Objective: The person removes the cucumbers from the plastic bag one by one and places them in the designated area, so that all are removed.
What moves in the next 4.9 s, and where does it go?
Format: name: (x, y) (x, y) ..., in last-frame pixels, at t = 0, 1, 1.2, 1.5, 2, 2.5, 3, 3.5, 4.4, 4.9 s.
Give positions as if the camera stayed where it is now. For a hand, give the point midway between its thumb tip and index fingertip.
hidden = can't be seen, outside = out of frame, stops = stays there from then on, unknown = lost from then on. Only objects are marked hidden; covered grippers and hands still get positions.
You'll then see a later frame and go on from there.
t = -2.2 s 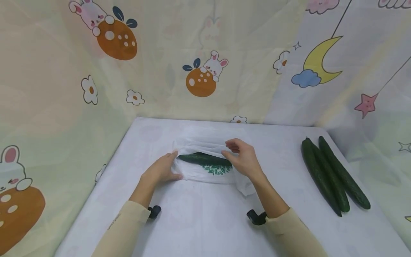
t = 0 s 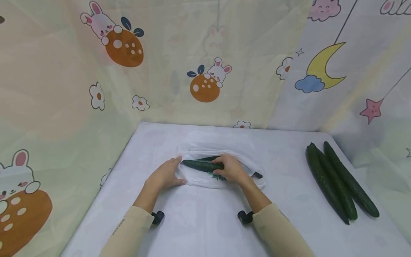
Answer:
long green cucumber: (218, 168) (211, 167) (206, 166) (198, 166) (202, 163) (222, 162) (253, 163) (279, 170) (304, 179) (314, 186)
right hand: (213, 169) (209, 169) (204, 167) (199, 168) (200, 165) (219, 161) (249, 158) (275, 159) (303, 165) (312, 172)

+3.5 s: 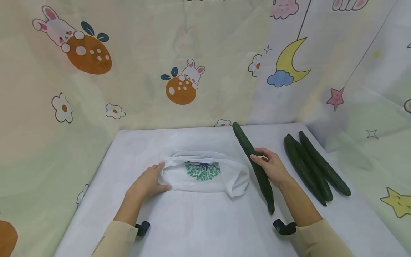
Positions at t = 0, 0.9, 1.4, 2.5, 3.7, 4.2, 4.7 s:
long green cucumber: (258, 165) (281, 170) (291, 176) stops
right hand: (253, 154) (280, 157) (289, 162) (257, 150) (209, 162) (193, 169) (189, 167)

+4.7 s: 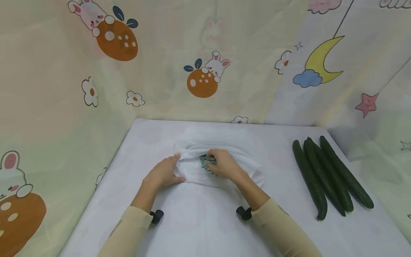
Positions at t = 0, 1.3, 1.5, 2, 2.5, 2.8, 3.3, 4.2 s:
shorter green cucumber: (207, 156) (216, 154) (216, 154) (217, 160) (217, 167) (215, 167) (204, 165) (203, 156)
right hand: (207, 161) (215, 153) (215, 155) (212, 161) (212, 166) (212, 169) (201, 167) (202, 157)

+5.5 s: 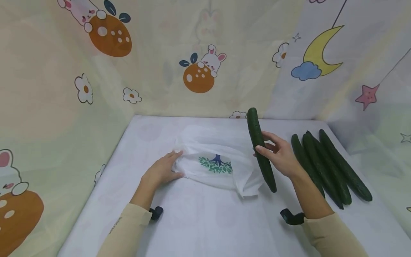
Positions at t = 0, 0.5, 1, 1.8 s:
shorter green cucumber: (260, 150) (281, 158) (289, 167) (294, 167)
right hand: (259, 141) (280, 145) (287, 154) (293, 155)

